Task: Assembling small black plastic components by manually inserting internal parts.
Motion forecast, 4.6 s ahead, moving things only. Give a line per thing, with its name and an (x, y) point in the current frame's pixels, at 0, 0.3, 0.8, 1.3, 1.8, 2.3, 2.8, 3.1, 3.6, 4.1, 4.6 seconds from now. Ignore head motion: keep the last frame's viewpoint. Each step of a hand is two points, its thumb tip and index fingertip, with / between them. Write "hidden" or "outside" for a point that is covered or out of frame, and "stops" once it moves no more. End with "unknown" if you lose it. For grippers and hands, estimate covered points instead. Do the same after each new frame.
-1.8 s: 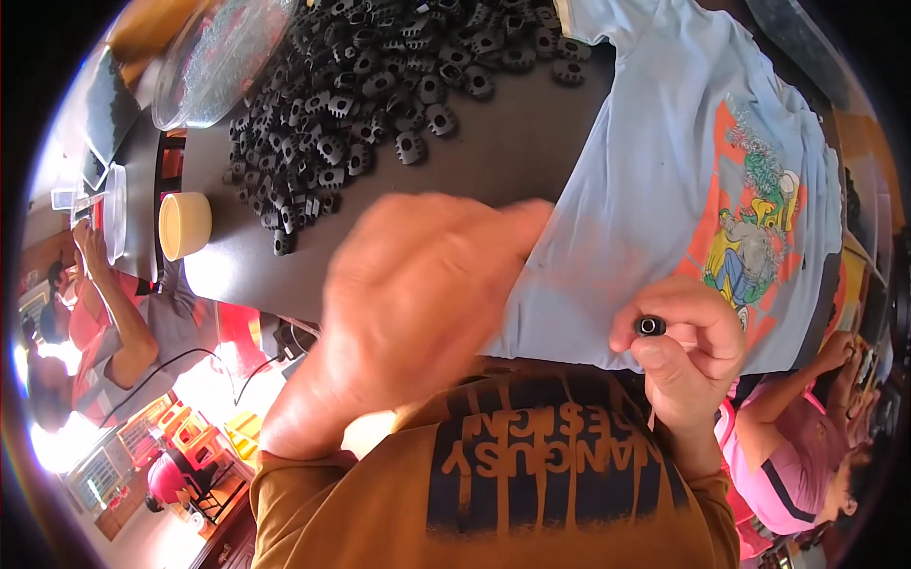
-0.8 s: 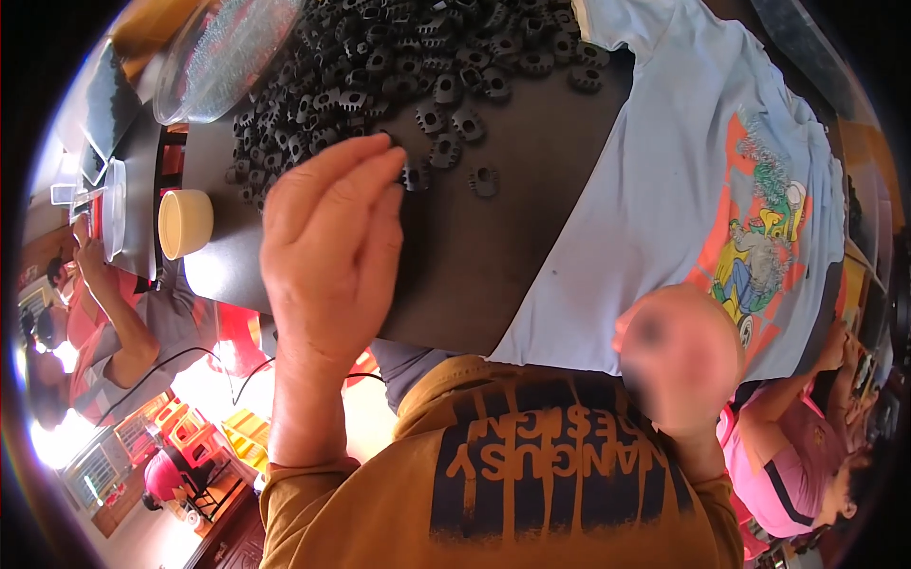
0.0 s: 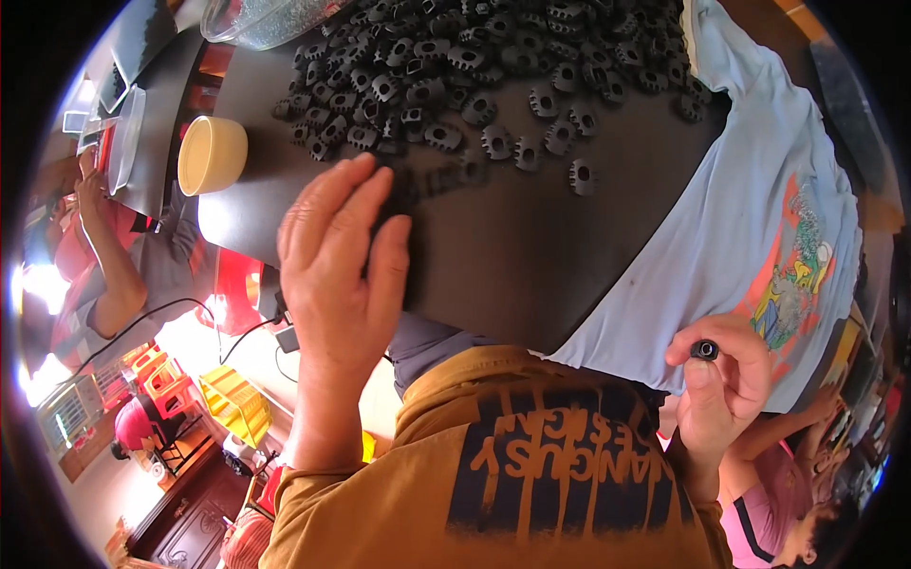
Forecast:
black plastic housing: (705, 350) (705, 350) (705, 352) (701, 355) (689, 351) (687, 362) (679, 364) (686, 362) (697, 365) (702, 367) (691, 355)
small black plastic insert: hidden hidden hidden hidden (638, 334) (688, 355) (673, 350) (679, 355) hidden hidden hidden
left hand: (388, 221)/(378, 181) (395, 212)/(396, 178) (449, 232)/(452, 186) (439, 218)/(437, 187) (610, 354)/(635, 309) (662, 371)/(707, 345) (657, 353)/(679, 332) (662, 351)/(696, 342) (661, 362)/(720, 335) (682, 363)/(721, 340) (653, 339)/(711, 333)
right hand: (682, 366)/(702, 337) (682, 367)/(704, 337) (684, 368)/(707, 339) (680, 370)/(703, 341) (672, 362)/(698, 330) (677, 377)/(694, 350) (668, 384)/(687, 360) (660, 380)/(680, 355) (692, 382)/(699, 368) (695, 383)/(700, 367) (677, 370)/(684, 356)

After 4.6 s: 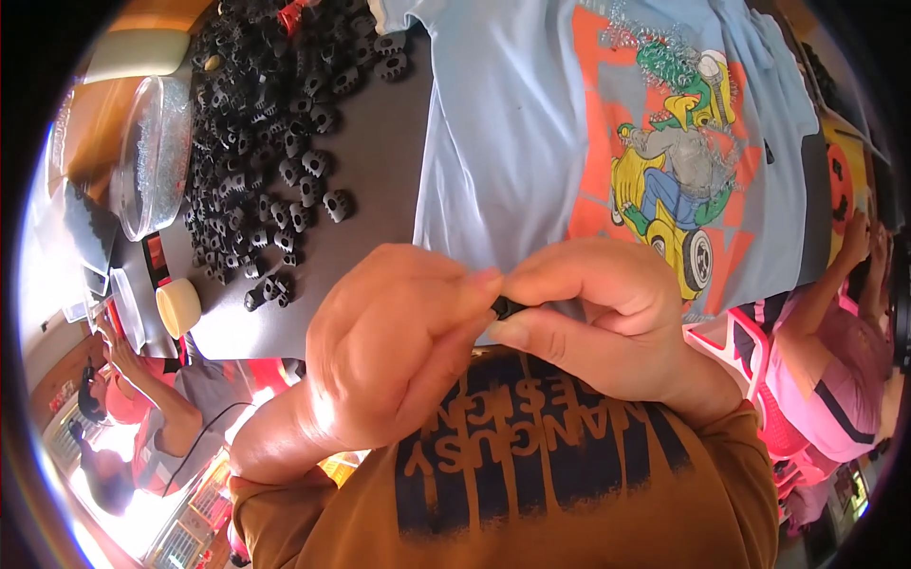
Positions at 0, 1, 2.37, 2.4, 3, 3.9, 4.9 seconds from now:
black plastic housing: hidden hidden hidden hidden (412, 295) (467, 387) (492, 330)
left hand: (457, 308)/(488, 279) (453, 325)/(436, 287) (404, 279)/(392, 242) (400, 276)/(390, 240) (417, 313)/(371, 285) (590, 158)/(619, 136) (432, 348)/(457, 309)

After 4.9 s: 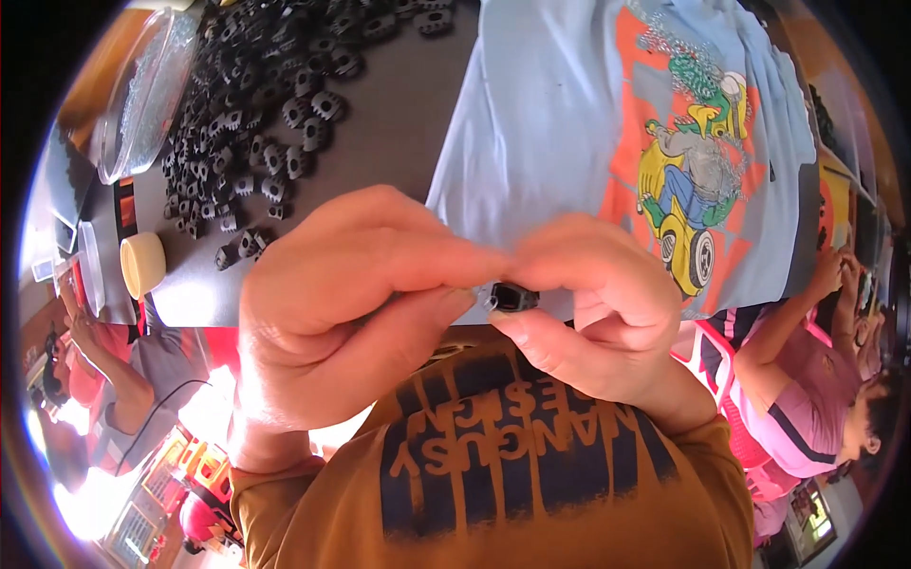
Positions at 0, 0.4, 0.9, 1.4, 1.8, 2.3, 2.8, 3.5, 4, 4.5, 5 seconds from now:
black plastic housing: (512, 297) (492, 312) (469, 293) (477, 300) (469, 303) (462, 305) (453, 295) (450, 296) (447, 286) (439, 279) (428, 295)
small black plastic insert: hidden hidden hidden hidden hidden hidden hidden (404, 275) (414, 268) (386, 278) (397, 291)
small metal spring: (491, 300) (478, 296) (465, 292) (473, 302) (465, 304) (458, 305) (446, 295) (444, 296) (443, 286) (433, 279) hidden
left hand: (445, 311)/(482, 267) (432, 312)/(468, 283) (355, 306)/(328, 252) (234, 218)/(226, 209) (251, 211)/(241, 200) (252, 207)/(246, 201) (235, 219)/(228, 202) (379, 290)/(381, 244) (395, 272)/(391, 238) (367, 290)/(369, 259) (386, 302)/(384, 295)
right hand: (503, 322)/(513, 282) (483, 324)/(484, 295) (465, 325)/(451, 277) (468, 324)/(453, 279) (462, 329)/(445, 280) (455, 330)/(438, 277) (447, 319)/(437, 275) (454, 328)/(432, 284) (450, 323)/(431, 273) (441, 308)/(434, 268) (439, 324)/(421, 284)

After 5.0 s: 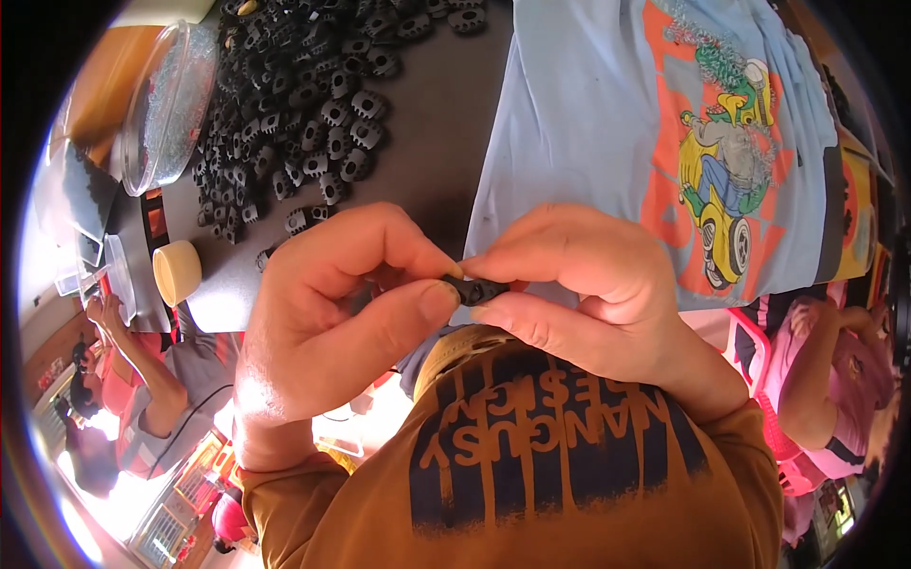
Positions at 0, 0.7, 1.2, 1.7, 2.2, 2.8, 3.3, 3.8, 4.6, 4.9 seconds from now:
black plastic housing: (483, 290) (490, 282) (488, 260) (616, 211) hidden hidden hidden hidden hidden hidden
small black plastic insert: (453, 286) (472, 279) hidden hidden hidden hidden hidden hidden hidden hidden
black plastic housing: hidden hidden hidden hidden hidden (310, 218) (336, 224) (560, 269) (549, 338) (555, 372)
left hand: (442, 298)/(440, 291) (428, 294)/(447, 267) (474, 277)/(460, 223) (484, 271)/(459, 197) (503, 261)/(521, 229) (318, 244)/(294, 218) (338, 249)/(319, 212) (520, 290)/(529, 243) (644, 172)/(694, 144) (618, 156)/(661, 123)
right hand: (493, 318)/(476, 279) (494, 304)/(495, 279) (500, 280)/(496, 263) (623, 242)/(614, 194) unknown

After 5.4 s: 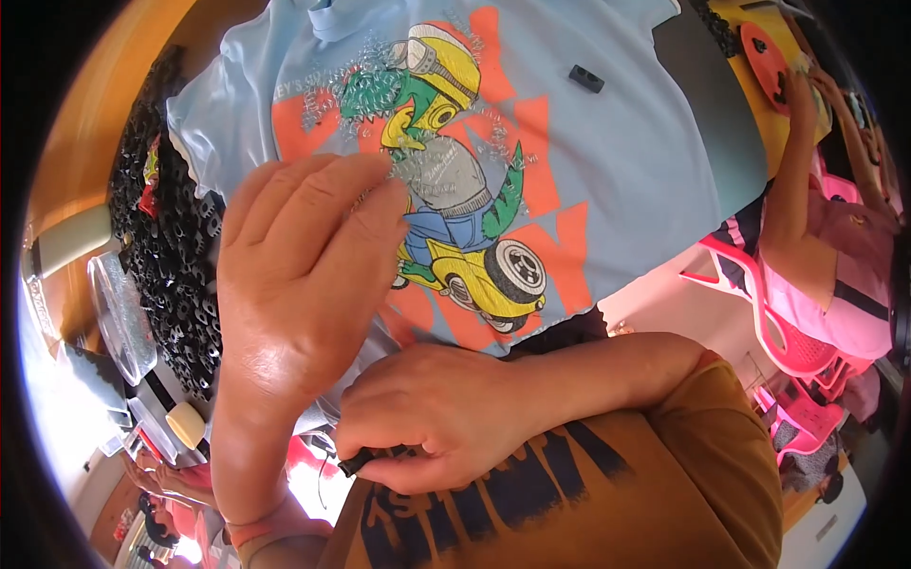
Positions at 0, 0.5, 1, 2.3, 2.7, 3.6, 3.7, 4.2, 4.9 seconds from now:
black plastic housing: (356, 461) (363, 467) (358, 402) (338, 409) (338, 414) (336, 412) (336, 412) (340, 414) (320, 399)
small black plastic insert: hidden hidden hidden hidden (278, 416) (325, 412) (324, 413) hidden hidden
left hand: (378, 235)/(398, 192) (478, 241)/(514, 206) (306, 426)/(302, 396) (252, 375)/(235, 366) (271, 419)/(266, 405) (323, 419)/(302, 408) (321, 419)/(303, 408) (321, 419)/(311, 401) (327, 394)/(295, 393)
right hand: (379, 475)/(368, 454) (385, 475)/(369, 462) (371, 422)/(345, 397) (354, 427)/(324, 401) (350, 426)/(327, 408) (346, 424)/(334, 413) (348, 424)/(339, 414) (346, 426)/(341, 417) (324, 413)/(318, 408)

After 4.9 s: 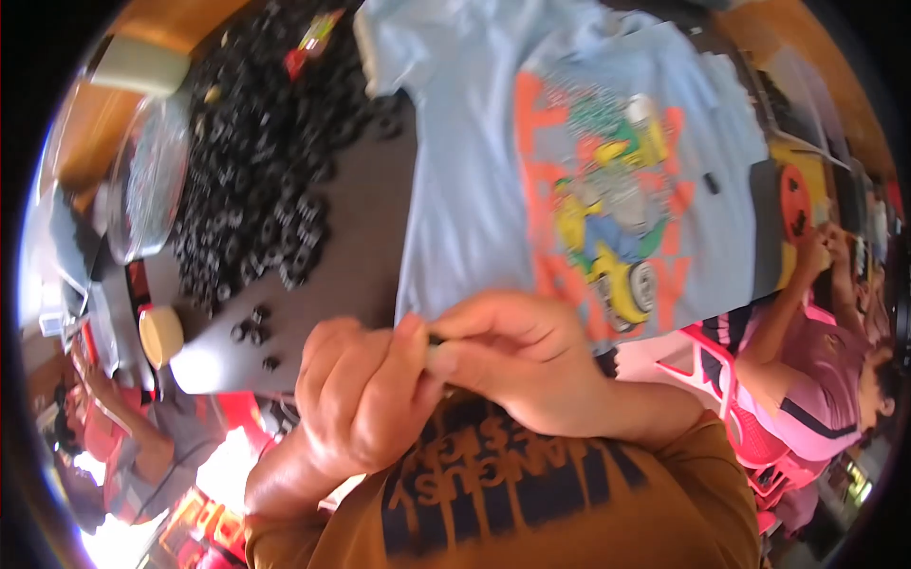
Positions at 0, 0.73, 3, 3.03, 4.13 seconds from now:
small black plastic insert: (270, 363) (270, 363) (271, 358) (270, 358) (340, 334)
left hand: (427, 342)/(416, 325) (426, 370)/(428, 338) (282, 364)/(271, 366) (283, 363)/(272, 365) (327, 341)/(327, 310)

